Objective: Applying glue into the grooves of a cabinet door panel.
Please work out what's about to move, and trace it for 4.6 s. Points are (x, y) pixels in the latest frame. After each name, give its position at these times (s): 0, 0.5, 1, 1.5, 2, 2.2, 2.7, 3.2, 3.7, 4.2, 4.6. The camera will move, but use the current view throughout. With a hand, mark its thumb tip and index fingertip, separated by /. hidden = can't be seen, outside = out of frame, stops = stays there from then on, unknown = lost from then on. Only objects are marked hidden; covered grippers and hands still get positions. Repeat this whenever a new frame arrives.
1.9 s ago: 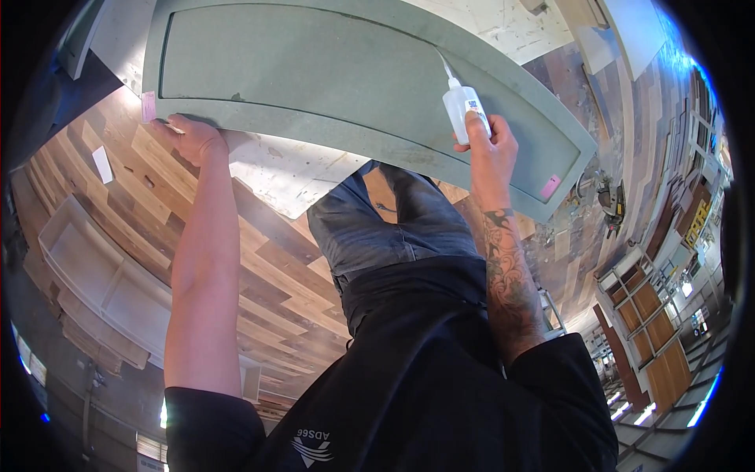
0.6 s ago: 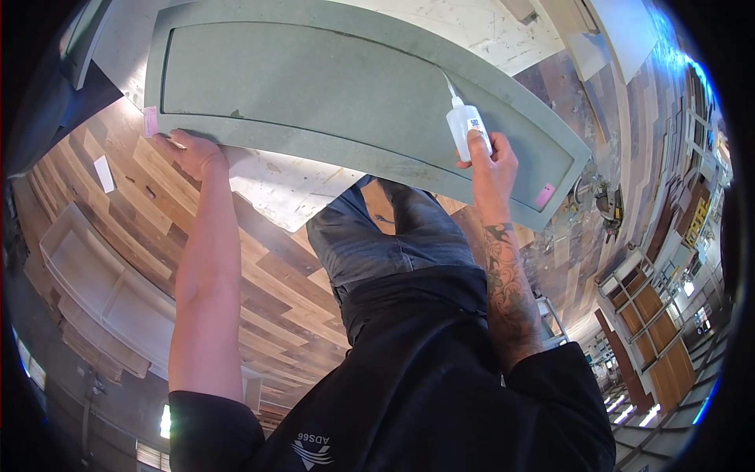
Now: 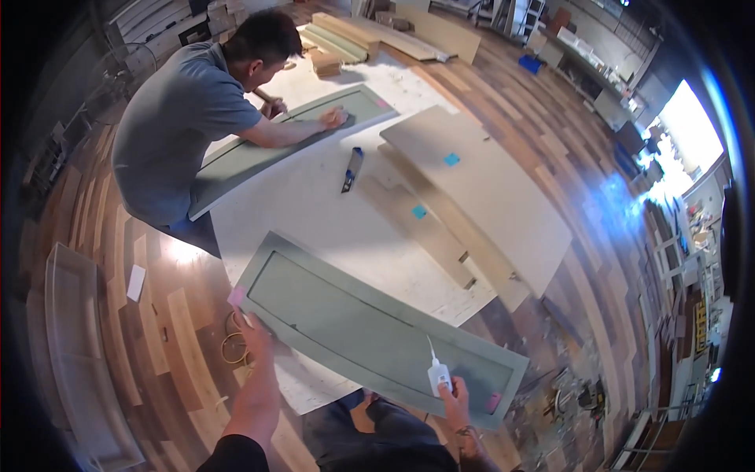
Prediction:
white glue bottle with thin nozzle: (440, 378) (432, 360) (365, 370) (392, 375) (401, 379) (400, 392) (418, 389) (434, 367) (446, 357) stops
green cabinet door panel: (369, 330) (371, 326) (371, 326) (371, 326) (380, 349) (381, 347) (376, 354) stops
left hand: (254, 312)/(237, 305) (305, 341)/(289, 325) (357, 393)/(363, 363) (400, 385)/(390, 366) (417, 388)/(392, 372) (414, 397)/(391, 385) (433, 394)/(403, 389) (295, 368)/(268, 362) (287, 360)/(268, 355) stops
right hand: (443, 383)/(445, 381) (423, 373)/(429, 356) (360, 386)/(373, 367) (446, 387)/(461, 362) (515, 347)/(514, 338) (511, 354)/(509, 345) (419, 404)/(424, 379) (428, 373)/(435, 357) (439, 360)/(446, 350) (437, 355)/(445, 348) (441, 357)/(450, 352)

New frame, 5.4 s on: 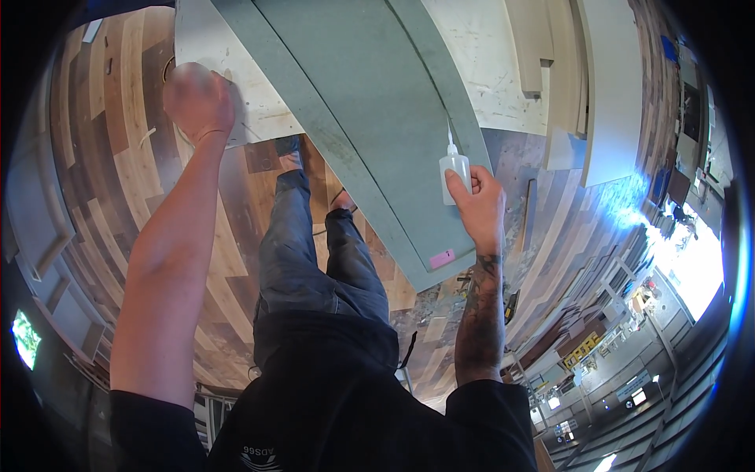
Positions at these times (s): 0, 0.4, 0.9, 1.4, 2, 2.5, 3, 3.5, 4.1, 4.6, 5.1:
white glue bottle with thin nozzle: (455, 178) (456, 185) (457, 192) (456, 188) (459, 193) (461, 202) (460, 207) (461, 211) (463, 218) (464, 225) (467, 230)
right hand: (449, 173)/(458, 176) (451, 180)/(459, 184) (452, 187)/(460, 192) (451, 184)/(458, 186) (454, 188)/(463, 192) (456, 197)/(464, 202) (456, 203)/(463, 207) (457, 208)/(464, 212) (458, 214)/(466, 218) (461, 221)/(468, 225) (463, 226)/(469, 232)

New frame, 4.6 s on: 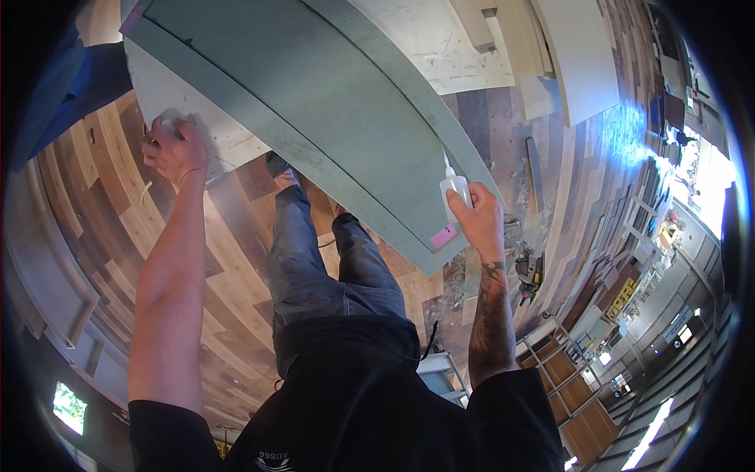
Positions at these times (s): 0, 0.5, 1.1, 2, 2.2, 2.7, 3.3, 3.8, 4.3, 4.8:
white glue bottle with thin nozzle: (455, 197) (460, 202) (465, 209) (468, 217) (468, 219) (470, 224) (473, 225) stops
right hand: (450, 194)/(460, 197) (454, 199)/(463, 203) (459, 205)/(468, 212) (462, 212)/(473, 220) (463, 214)/(473, 222) (465, 219)/(475, 227) (469, 219)/(478, 229) stops

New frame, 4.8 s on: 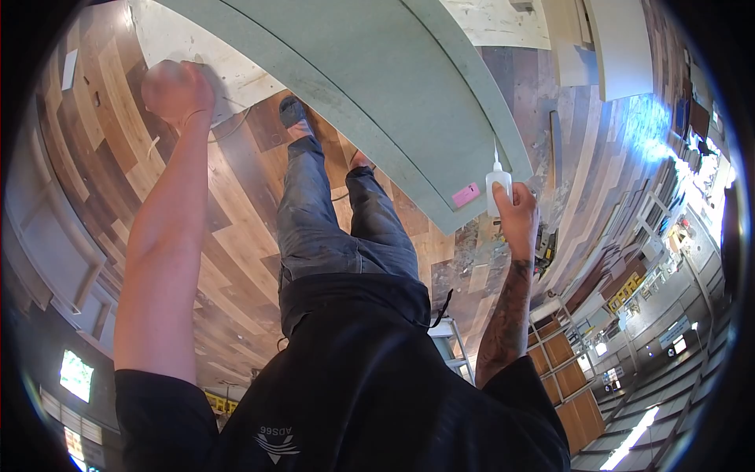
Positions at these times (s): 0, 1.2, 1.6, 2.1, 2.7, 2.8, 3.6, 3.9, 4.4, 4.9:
white glue bottle with thin nozzle: (499, 192) (503, 206) (504, 209) (504, 212) (504, 216) (504, 217) (506, 222) (506, 223) (503, 219) (500, 217)
right hand: (495, 185)/(504, 195) (502, 197)/(509, 212) (503, 200)/(510, 215) (504, 204)/(508, 219) (508, 206)/(506, 221) (509, 207)/(505, 222) (511, 211)/(506, 227) (512, 212)/(506, 228) (509, 209)/(505, 228) (507, 205)/(500, 222)

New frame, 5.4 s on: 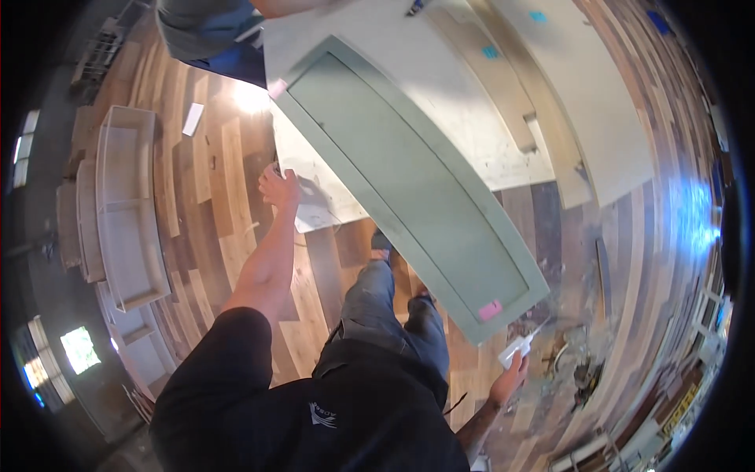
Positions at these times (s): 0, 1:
white glue bottle with thin nozzle: (514, 350) (523, 290)
green cabinet door panel: (407, 183) (361, 174)
left hand: (289, 166)/(275, 165) (251, 123)/(249, 123)
right hand: (518, 352)/(518, 347) (528, 287)/(528, 280)

